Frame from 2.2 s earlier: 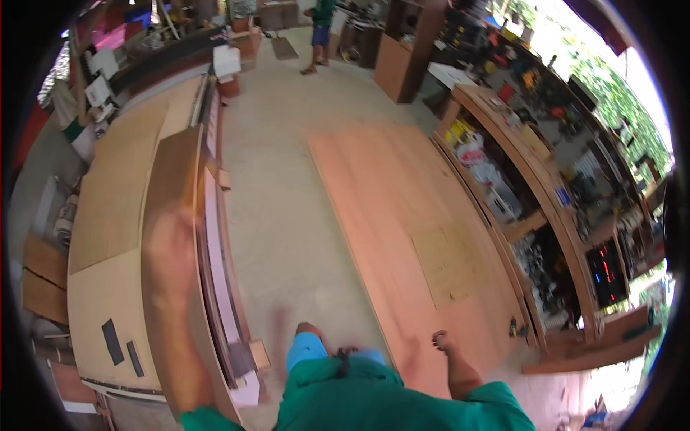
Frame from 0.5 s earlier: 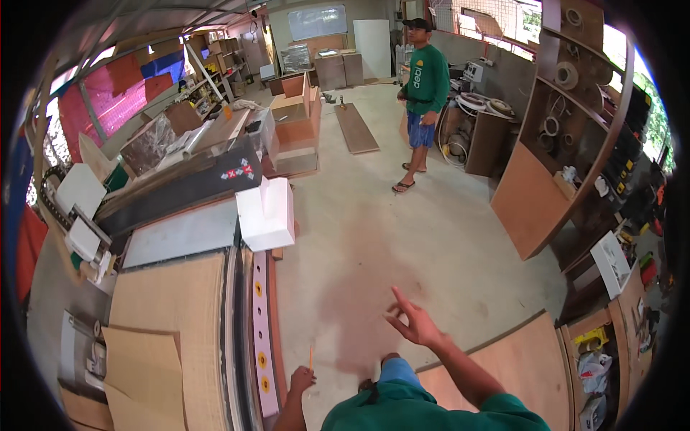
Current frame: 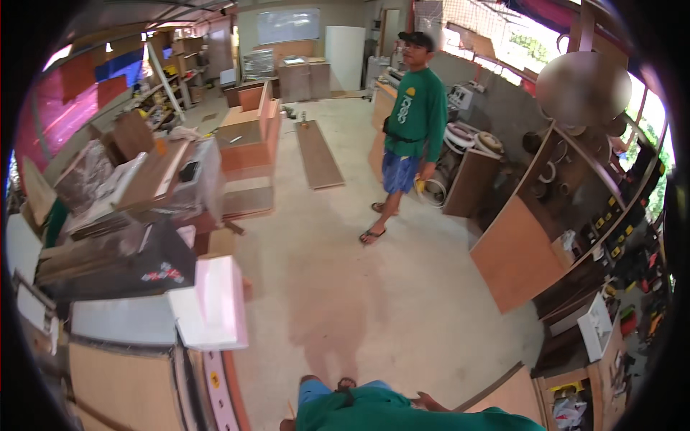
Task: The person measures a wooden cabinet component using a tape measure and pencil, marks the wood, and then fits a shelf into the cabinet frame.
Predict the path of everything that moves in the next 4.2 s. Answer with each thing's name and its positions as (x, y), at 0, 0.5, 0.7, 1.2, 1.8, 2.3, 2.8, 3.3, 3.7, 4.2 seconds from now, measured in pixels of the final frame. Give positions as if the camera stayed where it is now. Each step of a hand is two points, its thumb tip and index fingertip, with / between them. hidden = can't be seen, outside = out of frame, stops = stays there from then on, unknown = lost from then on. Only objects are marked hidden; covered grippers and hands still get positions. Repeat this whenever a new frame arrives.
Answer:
yellow pencil: (291, 412) (262, 252) (274, 189) (266, 147) (262, 119) (260, 113) (258, 109) (259, 90) stops
left hand: (301, 415)/(303, 418) (266, 251)/(265, 251) (274, 193)/(274, 190) (279, 169)/(279, 172) (268, 117)/(266, 122) (272, 117)/(272, 120) (265, 106)/(262, 110) (264, 88)/(261, 91) stops
right hand: (407, 396)/(413, 394) (348, 234)/(352, 234) (347, 235)/(349, 240) (341, 148)/(344, 152) (312, 131)/(312, 134) (313, 105)/(313, 106) (305, 98)/(305, 100) (301, 98)/(303, 100) (275, 78)/(275, 77) (263, 79)/(265, 75)

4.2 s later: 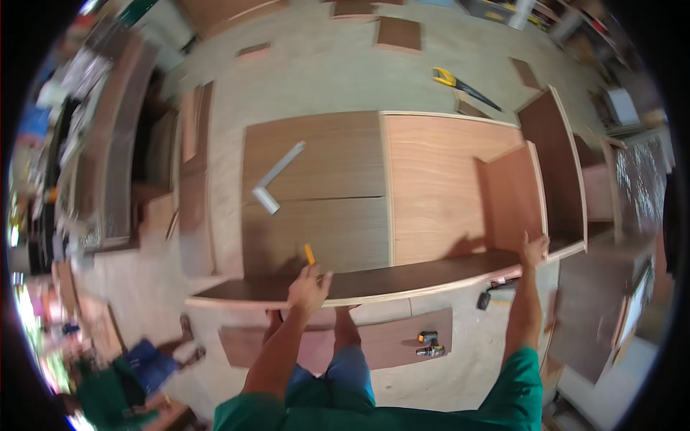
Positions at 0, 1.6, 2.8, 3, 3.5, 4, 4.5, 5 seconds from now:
yellow pencil: (310, 258) (224, 322) hidden hidden hidden hidden hidden hidden
left hand: (329, 276)/(317, 268) (215, 341)/(216, 332) (144, 353)/(142, 348) (135, 363)/(141, 367) (124, 304)/(129, 307) (116, 192)/(122, 194) (137, 124)/(139, 129) (170, 71)/(170, 77)
right hand: (524, 233)/(546, 235) (315, 378)/(315, 375) (214, 309)/(218, 316) (210, 309)/(208, 317) (200, 314)/(209, 316) (190, 305)/(197, 319) (167, 238)/(167, 242) (217, 116)/(217, 125)

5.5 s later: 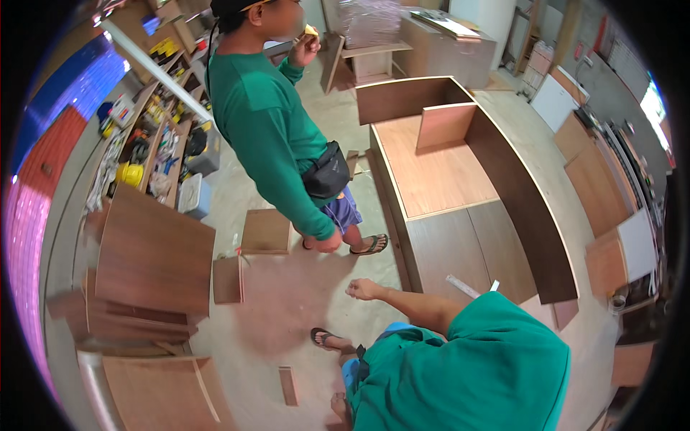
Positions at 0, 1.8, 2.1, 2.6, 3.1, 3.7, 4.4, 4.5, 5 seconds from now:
yellow pencil: hidden (201, 202) (225, 229) (236, 238) (234, 226) (248, 191) (277, 130) (284, 128) (340, 125)
square brown wooden shelf panel: (266, 231) (266, 231) (266, 231) (266, 231) (275, 218) (257, 193) (323, 161) (326, 160) (369, 162)
left hand: (338, 390)/(339, 389) (205, 201)/(206, 204) (226, 227)/(225, 231) (240, 236)/(240, 239) (239, 223)/(239, 228) (220, 170)/(220, 179) (281, 132)/(274, 136) (287, 131)/(281, 134) (341, 127)/(336, 129)
right hand: (348, 292)/(354, 292) (146, 108)/(143, 99) (270, 195)/(275, 199) (273, 211)/(284, 218) (283, 202)/(293, 212) (279, 175)/(283, 189) (344, 170)/(342, 185) (346, 170)/(342, 184) (371, 179)/(364, 189)

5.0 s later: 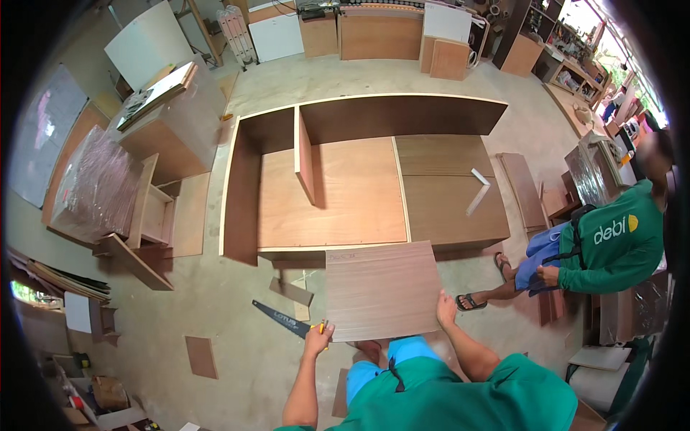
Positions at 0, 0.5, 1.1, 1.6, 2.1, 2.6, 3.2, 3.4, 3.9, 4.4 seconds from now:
yellow pencil: (322, 328) (319, 283) (318, 281) (296, 378) (231, 381) (179, 376) hidden hidden hidden (192, 92)
square brown wooden shelf panel: (383, 291) (363, 247) (357, 245) (366, 241) stops
left hand: (333, 328)/(328, 335) (328, 280)/(326, 282) (323, 279)/(321, 282) (290, 372)/(300, 377) (276, 412)/(289, 411) (171, 370)/(181, 371) (139, 286)/(143, 294) (138, 251)/(141, 259) (173, 147)/(177, 150) (190, 91)/(195, 94)
right hand: (443, 291)/(444, 300) (411, 246)/(412, 255) (402, 272)/(411, 272) (348, 291)/(351, 302) (253, 314)/(272, 325) (195, 298)/(206, 297) (201, 236)/(208, 240) (213, 248)/(216, 255) (205, 163)/(205, 167) (248, 108)/(251, 112)

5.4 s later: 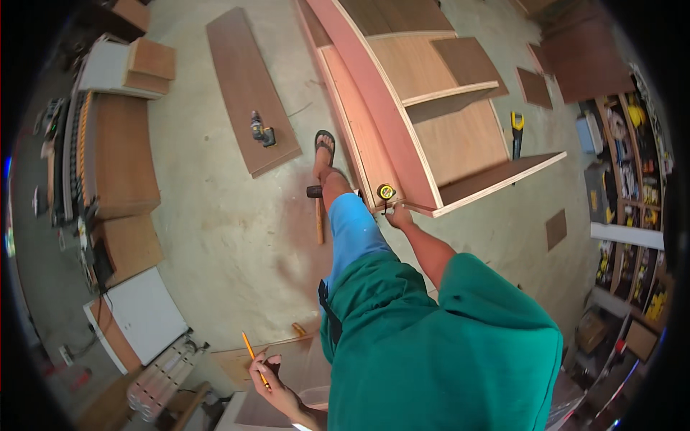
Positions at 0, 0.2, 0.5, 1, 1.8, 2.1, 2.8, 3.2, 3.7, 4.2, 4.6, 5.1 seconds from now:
yellow pencil: (256, 360) (239, 230) (278, 108) (331, 51) outside outside outside stops
yellow and black tape measure: (386, 192) (395, 194) (399, 201) (341, 77) (419, 109) (416, 132) (406, 143) stops
left hand: (258, 366)/(264, 358) (241, 232)/(249, 235) (281, 111)/(284, 118) (334, 66)/(330, 61) outside outside outside stops
right hand: (383, 213)/(395, 208) (383, 185)/(397, 192) (389, 196)/(397, 202) (328, 69)/(346, 78) (411, 125)/(412, 127) (408, 115)/(418, 127) (408, 116)/(416, 127) (406, 118)/(416, 129) (406, 118)/(415, 127) (403, 120)/(415, 129) (403, 119)/(417, 127) (408, 116)/(415, 128)

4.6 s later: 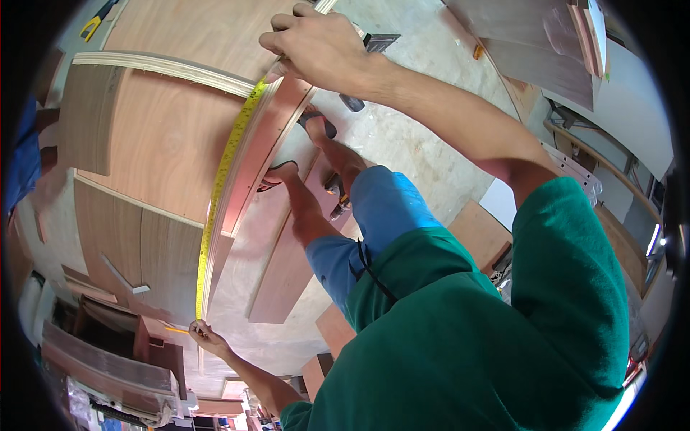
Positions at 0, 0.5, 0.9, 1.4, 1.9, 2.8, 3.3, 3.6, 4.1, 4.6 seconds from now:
yellow pencil: (179, 331) (177, 329) (178, 329) (178, 328) (178, 326) (166, 345) (188, 287) (192, 283) (191, 283) (201, 298)
yellow and black tape measure: (284, 59) (289, 54) (293, 48) (295, 46) (285, 50) (172, 226) (209, 152) (213, 144) (214, 142) (296, 42)
left hand: (199, 322)/(198, 323) (199, 322)/(199, 323) (199, 322)/(200, 323) (200, 323)/(202, 325) (201, 323)/(201, 324) (176, 361)/(169, 345) (189, 283)/(181, 275) (196, 279)/(188, 271) (191, 278)/(185, 269) (198, 285)/(195, 282)
right hand: (276, 78)/(271, 50) (271, 74)/(283, 49) (272, 74)/(284, 51) (277, 71)/(287, 49) (281, 69)/(292, 41) (286, 63)/(295, 40) stops

